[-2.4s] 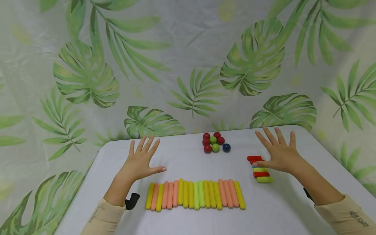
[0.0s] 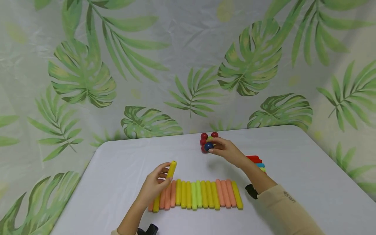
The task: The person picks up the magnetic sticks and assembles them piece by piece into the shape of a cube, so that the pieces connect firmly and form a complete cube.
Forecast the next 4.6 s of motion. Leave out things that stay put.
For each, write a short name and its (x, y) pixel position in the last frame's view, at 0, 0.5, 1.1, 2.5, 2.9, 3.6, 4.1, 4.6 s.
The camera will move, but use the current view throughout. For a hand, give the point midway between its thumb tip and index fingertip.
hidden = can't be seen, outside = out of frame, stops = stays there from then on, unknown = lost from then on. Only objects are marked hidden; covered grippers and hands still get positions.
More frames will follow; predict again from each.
dark blue ball: (209, 146) (186, 163) (182, 162) (178, 164) (181, 169) (174, 171) (158, 165) (157, 165)
long yellow stick: (170, 172) (178, 178) (178, 177) (173, 183) (176, 187) (171, 184) (167, 182) (167, 182)
long yellow stick: (237, 195) (237, 195) (237, 195) (220, 174) (203, 171) (194, 170) (177, 158) (176, 157)
left hand: (175, 170) (183, 175) (186, 163) (181, 161) (185, 165) (186, 168) (170, 159) (170, 160)
right hand: (210, 146) (190, 161) (197, 158) (219, 174) (202, 171) (204, 165) (213, 145) (214, 148)

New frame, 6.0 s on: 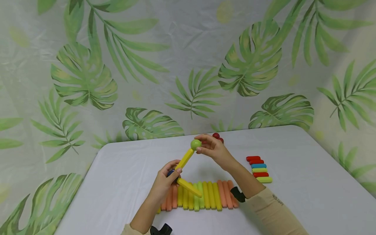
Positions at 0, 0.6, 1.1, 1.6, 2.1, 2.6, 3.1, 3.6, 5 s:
long yellow stick: (189, 187) (190, 178) (191, 177) (192, 179) (193, 176) (190, 172) (192, 173) (192, 175) (191, 171)
long yellow stick: (184, 160) (178, 157) (178, 157) (180, 158) (180, 156) (179, 155) (179, 159) (179, 162) (175, 163)
green ball: (196, 145) (186, 139) (184, 139) (186, 140) (184, 140) (182, 141) (181, 144) (181, 145) (175, 146)
long pink stick: (233, 195) (233, 195) (232, 184) (211, 149) (200, 142) (196, 143) (195, 144) (194, 145) (187, 144)
red ball: (206, 150) (206, 150) (206, 150) (206, 150) (206, 150) hidden hidden hidden (199, 141)
left hand: (184, 164) (180, 162) (179, 162) (181, 163) (182, 161) (181, 159) (186, 145) (190, 145) (183, 146)
right hand: (199, 143) (224, 172) (233, 185) (213, 150) (203, 141) (200, 142) (198, 143) (199, 143) (206, 143)

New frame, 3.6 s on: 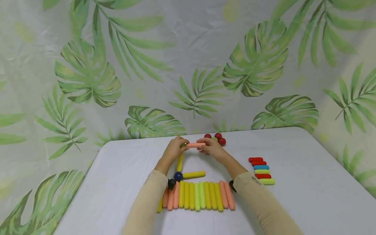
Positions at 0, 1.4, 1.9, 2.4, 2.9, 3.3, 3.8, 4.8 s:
long yellow stick: (180, 162) (176, 162) (174, 163) (173, 156) (174, 157) (176, 156) (176, 156) (181, 158)
green ball: (183, 145) (177, 145) (175, 148) (172, 151) (173, 150) (175, 149) (175, 148) (181, 148)
long pink stick: (196, 145) (189, 144) (185, 147) (184, 147) (186, 147) (189, 146) (189, 146) (195, 148)
red ball: hidden (201, 141) (197, 145) (197, 145) (199, 144) (202, 145) (201, 144) (208, 147)
red ball: (207, 143) (207, 143) (207, 148) (206, 160) (207, 165) (209, 167) (210, 170) (212, 172)
long pink stick: (230, 196) (230, 196) (230, 196) (230, 196) (230, 196) (230, 196) (233, 194) (210, 160)
left hand: (192, 145) (185, 146) (181, 148) (192, 165) (193, 169) (194, 170) (194, 171) (184, 156)
right hand: (201, 143) (208, 143) (208, 147) (207, 158) (208, 163) (219, 172) (226, 183) (211, 147)

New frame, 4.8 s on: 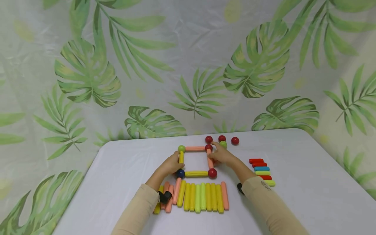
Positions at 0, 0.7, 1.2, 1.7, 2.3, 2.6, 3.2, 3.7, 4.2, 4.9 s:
dark blue ball: (180, 174) (189, 175) (191, 177) stops
long yellow stick: (197, 174) (205, 174) stops
long yellow stick: (182, 159) (188, 160) (190, 164) stops
green ball: (182, 149) (187, 149) stops
long pink stick: (195, 149) (201, 149) stops
red ball: (212, 173) (221, 173) (223, 175) stops
long pink stick: (210, 161) (218, 159) (218, 157) (218, 157) (218, 157) (218, 157) (218, 157) hidden hidden hidden
long pink stick: (177, 191) (177, 191) (182, 189) (183, 182) (177, 163) (181, 156) (198, 154) (201, 155) (200, 156) (200, 158)
short light green stick: (270, 183) (270, 183) (270, 183) (265, 183) (236, 164) (218, 162) (214, 165) (213, 164) (214, 168) (213, 168)
left hand: (185, 157) (191, 160) (188, 180) (189, 180) (178, 155) (178, 150) (194, 148) (197, 148) (194, 151) (194, 155)
right hand: (212, 148) (219, 148) (237, 159) (262, 185) (235, 165) (219, 162) (214, 165) (212, 163) stops

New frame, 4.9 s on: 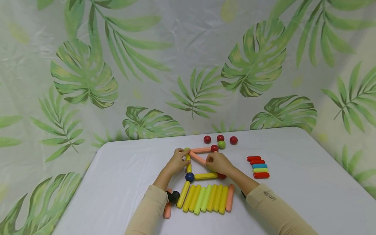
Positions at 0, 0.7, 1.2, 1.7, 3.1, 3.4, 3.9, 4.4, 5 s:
long yellow stick: (183, 195) (183, 195) (183, 195) (181, 192) (184, 163) stops
green ball: (222, 144) (222, 144) (222, 144) (221, 144) (222, 144) (204, 144) (184, 154) stops
left hand: (193, 155) (192, 157) (188, 159) (185, 192) (188, 162) (189, 164) (189, 163) (188, 152) (187, 152)
right hand: (208, 163) (216, 156) (218, 157) (223, 145) (223, 144) (205, 144) (187, 153) (189, 151) (227, 187)

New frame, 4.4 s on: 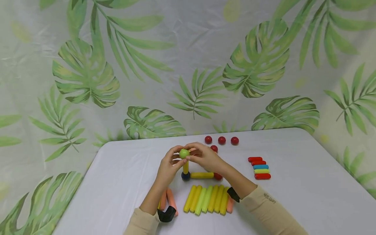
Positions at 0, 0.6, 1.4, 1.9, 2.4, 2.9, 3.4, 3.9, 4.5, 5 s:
long pink stick: (230, 205) (230, 199) (224, 178) (207, 156) (201, 152) (201, 153) (200, 153) stops
red ball: (234, 140) (234, 140) (234, 140) (234, 140) (234, 140) (234, 140) (234, 142) (234, 143) (226, 142) (216, 150)
left hand: (188, 153) (186, 153) (186, 153) (187, 154) (186, 154) (196, 153) (195, 154) stops
right hand: (189, 152) (227, 190) (227, 176) (212, 155) (209, 152) (211, 153) (230, 134) (235, 142) (227, 141) (219, 149)

